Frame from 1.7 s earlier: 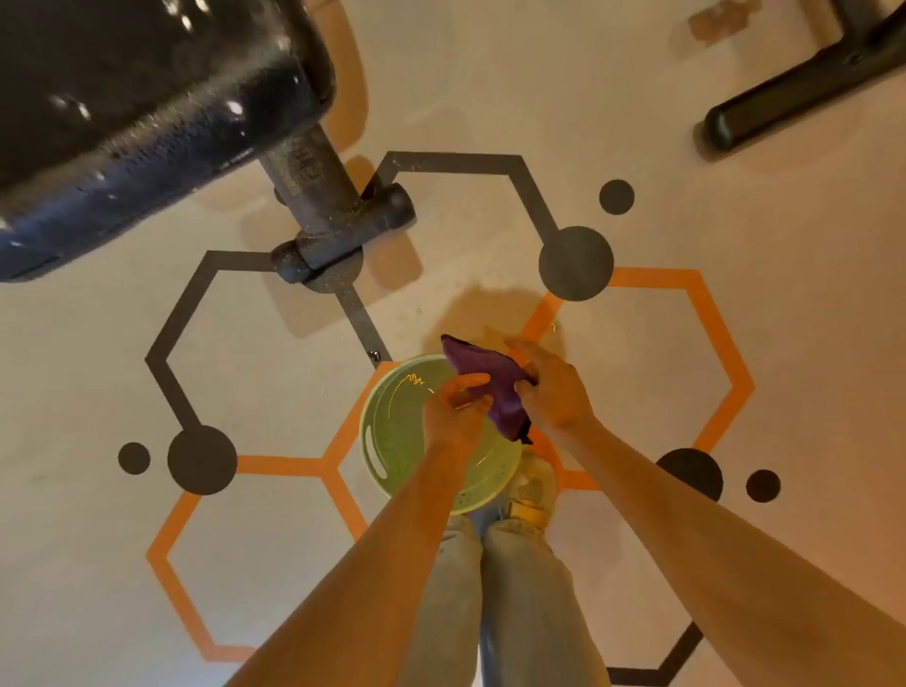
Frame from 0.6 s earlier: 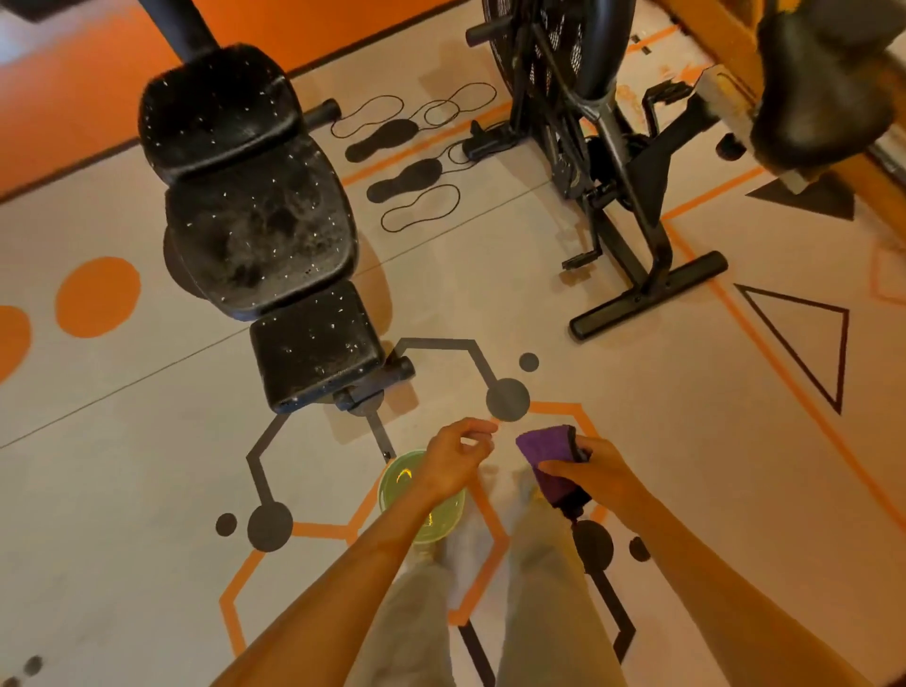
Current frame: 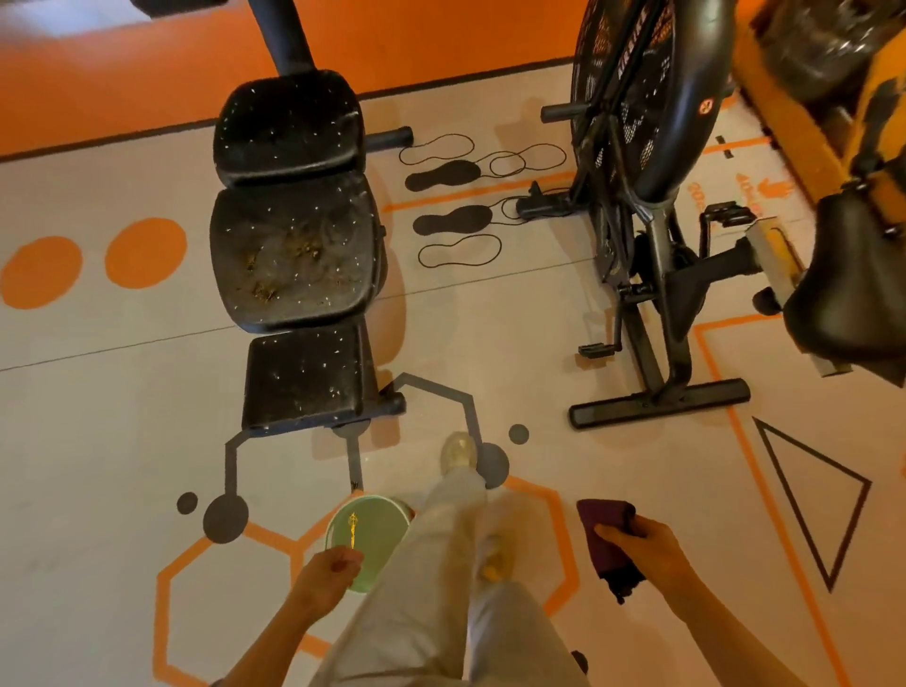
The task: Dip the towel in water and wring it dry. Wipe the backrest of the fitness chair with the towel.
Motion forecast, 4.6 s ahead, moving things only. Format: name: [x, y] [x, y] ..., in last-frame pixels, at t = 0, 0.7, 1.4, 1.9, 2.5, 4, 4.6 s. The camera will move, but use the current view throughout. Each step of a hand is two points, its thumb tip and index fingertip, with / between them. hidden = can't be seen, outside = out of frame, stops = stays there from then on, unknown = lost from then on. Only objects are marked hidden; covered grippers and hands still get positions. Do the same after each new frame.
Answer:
purple towel: [610, 541] [557, 292] [441, 127] [357, 78] [322, 85] [312, 74] [294, 86]
left hand: [353, 573]/[362, 571] [386, 275]/[393, 272] [347, 194]/[355, 191] [298, 113]/[305, 116] [299, 101]/[297, 96] [288, 105]/[278, 100] [266, 109]/[255, 107]
right hand: [599, 531]/[605, 530] [550, 291]/[558, 292] [432, 121]/[440, 128] [351, 65]/[356, 66] [317, 77]/[317, 63] [309, 79]/[309, 65] [288, 85]/[288, 75]

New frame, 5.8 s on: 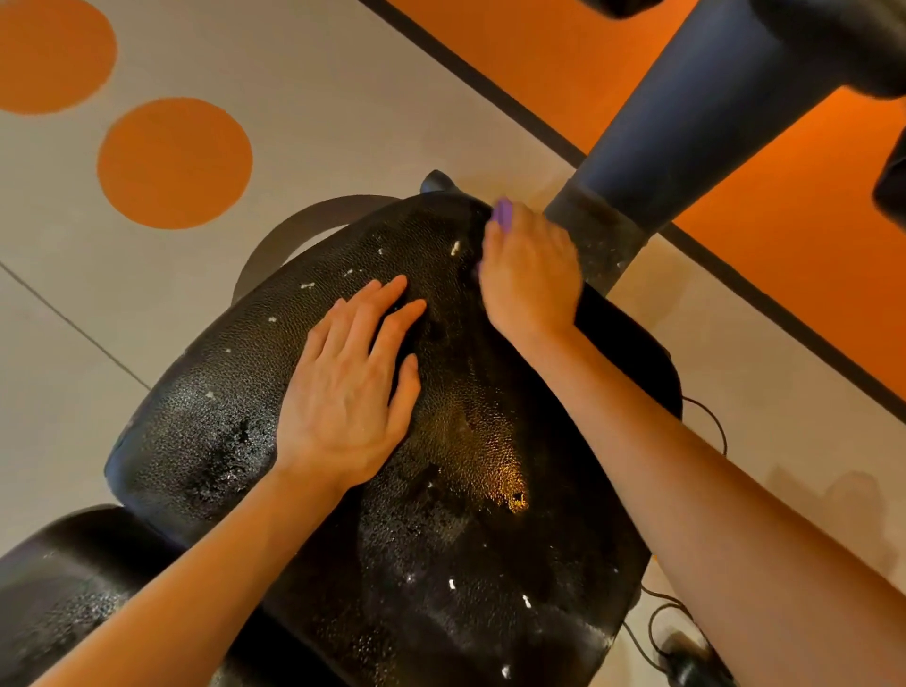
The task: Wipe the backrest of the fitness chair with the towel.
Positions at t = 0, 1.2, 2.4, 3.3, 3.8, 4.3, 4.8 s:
purple towel: [508, 235] [408, 310] [403, 226] [369, 266] [345, 310] [213, 393] [252, 360]
left hand: [410, 352]/[411, 301] [310, 395]/[277, 333] [305, 394]/[272, 332] [303, 393]/[269, 337] [204, 506]/[157, 433] stops
right hand: [503, 218]/[512, 213] [405, 332]/[403, 270] [392, 224]/[392, 169] [349, 269]/[364, 207] [327, 321]/[332, 252] [222, 436]/[191, 364] [262, 368]/[239, 303]

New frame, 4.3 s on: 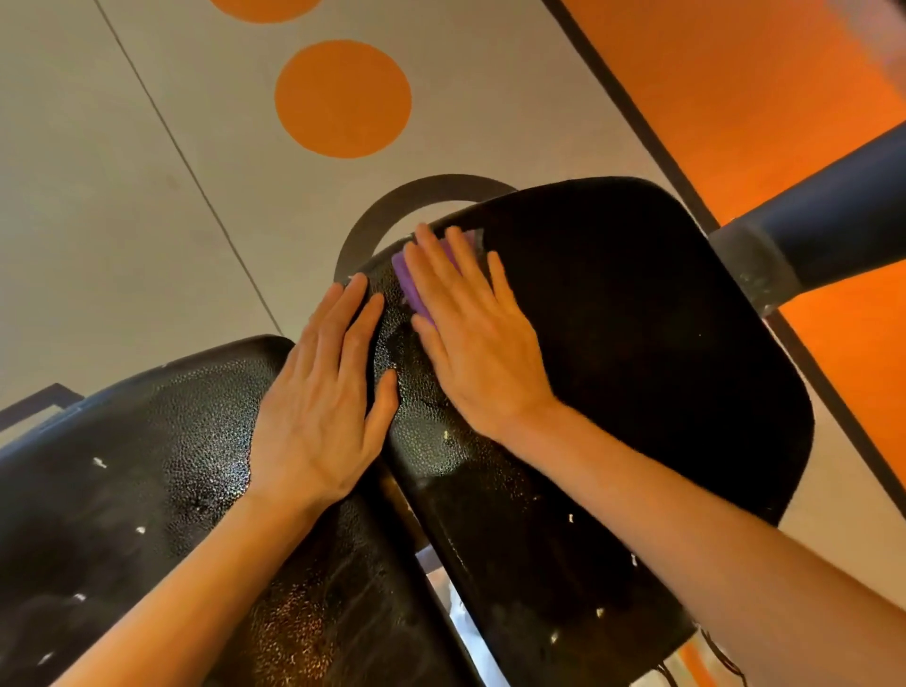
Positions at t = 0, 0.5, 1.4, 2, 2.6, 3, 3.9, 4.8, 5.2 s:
purple towel: [428, 278] [458, 264] [422, 435] [424, 321] [528, 523] [516, 565] [577, 527] [692, 506] [698, 530]
left hand: [392, 367]/[368, 294] [389, 368]/[365, 295] [348, 413]/[323, 336] [367, 422]/[327, 338] [441, 499]/[422, 415] [441, 499]/[417, 417] [444, 504]/[422, 418] [523, 610]/[538, 530] [521, 611]/[541, 535]
right hand: [422, 315]/[418, 247] [469, 273]/[466, 213] [421, 475]/[408, 404] [415, 334]/[431, 268] [519, 549]/[531, 474] [508, 601]/[512, 520] [578, 537]/[603, 472] [680, 518]/[731, 474] [688, 545]/[732, 494]

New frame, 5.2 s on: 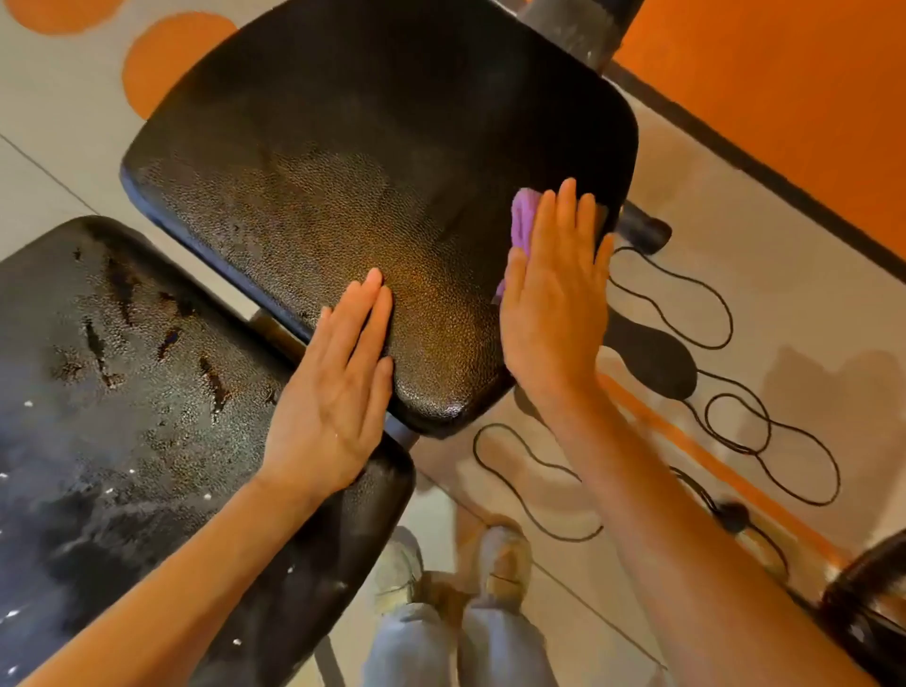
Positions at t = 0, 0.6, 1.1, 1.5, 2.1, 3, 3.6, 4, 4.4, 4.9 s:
purple towel: [532, 238] [423, 382] [462, 331] [486, 384] [571, 288] [521, 369] [598, 234] [614, 205] [624, 183] [622, 126]
left hand: [388, 357]/[384, 289] [386, 356]/[380, 290] [393, 355]/[386, 286] [477, 344]/[508, 294] [479, 338]/[507, 293] [475, 337]/[506, 291] [557, 200]/[578, 158] stops
right hand: [521, 249]/[553, 195] [426, 409]/[440, 336] [467, 329]/[500, 274] [486, 383]/[537, 343] [567, 296]/[589, 260] [510, 372]/[564, 337] [615, 228]/[636, 193] [625, 204]/[646, 168] [634, 176]/[654, 142] [646, 110]/[635, 83]

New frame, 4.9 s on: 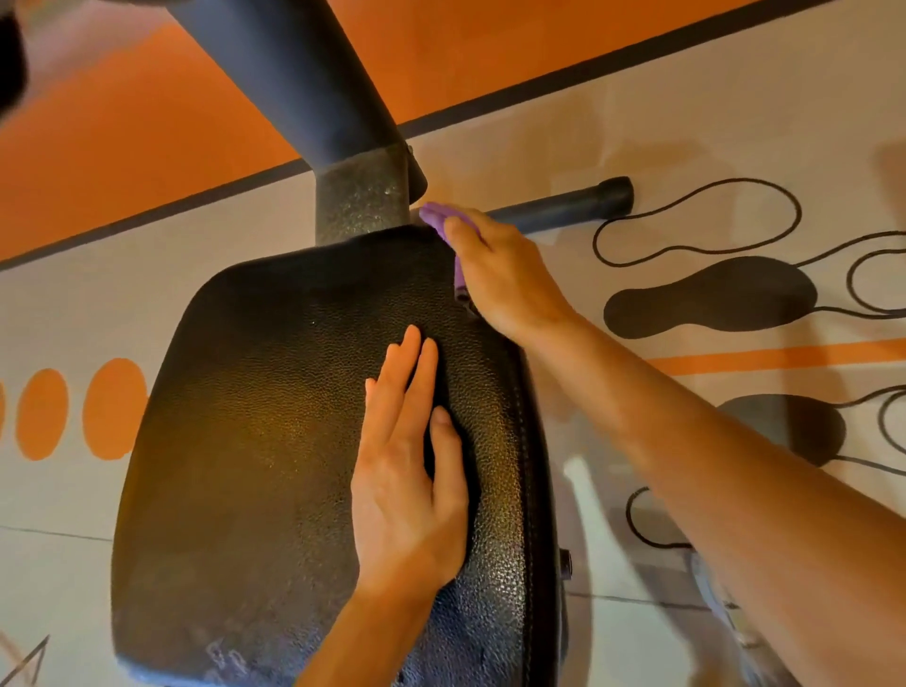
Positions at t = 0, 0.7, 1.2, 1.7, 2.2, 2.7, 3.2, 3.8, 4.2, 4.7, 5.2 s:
purple towel: [450, 241] [484, 342] [436, 215] [205, 357] [151, 366] [179, 327] [152, 387] [167, 340] [147, 384] [125, 472] [135, 438]
left hand: [439, 404]/[427, 334] [437, 404]/[422, 339] [369, 429]/[346, 367] [175, 576]/[140, 517] [130, 542]/[101, 504] [106, 513]/[119, 499] [127, 509]/[160, 497] [129, 512]/[157, 501] [126, 510]/[157, 501] [126, 511]/[153, 504] [102, 593]/[119, 585]
right hand: [453, 217]/[428, 198] [481, 353]/[481, 283] [421, 199]/[400, 186] [171, 357]/[168, 329] [122, 370]/[125, 345] [160, 332]/[163, 319] [125, 386]/[157, 392] [143, 324]/[165, 345] [119, 379]/[161, 386] [95, 470]/[143, 465] [105, 437]/[130, 448]

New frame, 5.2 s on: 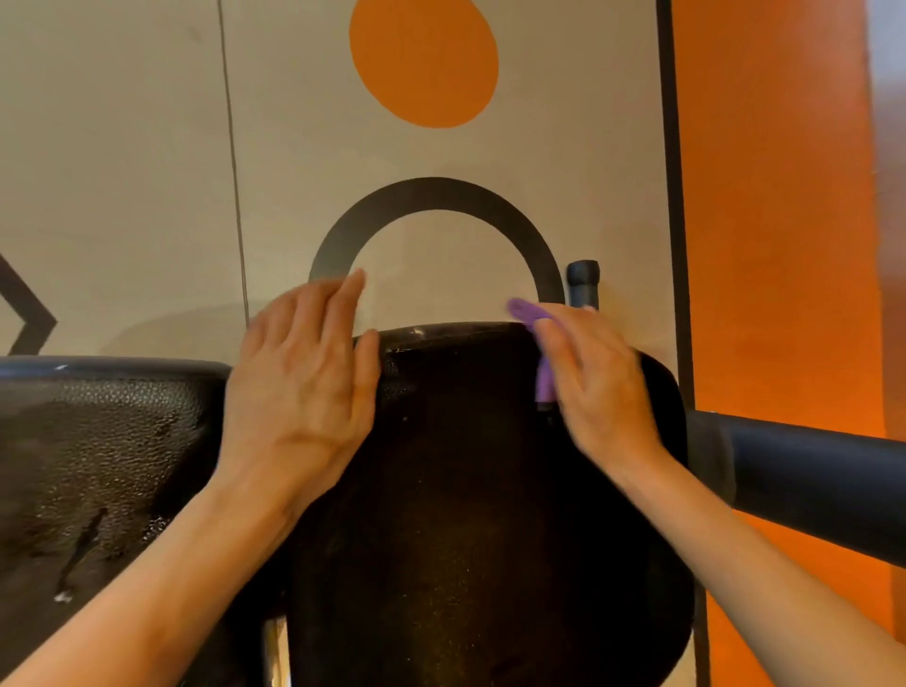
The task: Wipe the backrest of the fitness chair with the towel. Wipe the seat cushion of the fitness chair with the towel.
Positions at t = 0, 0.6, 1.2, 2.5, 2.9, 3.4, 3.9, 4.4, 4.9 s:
purple towel: [541, 343] [440, 322] [447, 347] [276, 402] [275, 462] [287, 532] [288, 544] outside [176, 384]
left hand: [371, 332]/[347, 284] [338, 336]/[342, 317] [328, 353]/[303, 280] [172, 482]/[157, 387] [146, 572]/[129, 478] [143, 582]/[120, 490] [148, 577]/[127, 487] [94, 603]/[75, 497] [43, 558]/[23, 455]
right hand: [549, 314]/[517, 301] [450, 301]/[433, 321] [440, 310]/[416, 304] [269, 467]/[263, 423] [260, 507]/[265, 471] [286, 587]/[283, 549] [303, 590]/[278, 539] outside/[257, 648] [168, 411]/[228, 345]

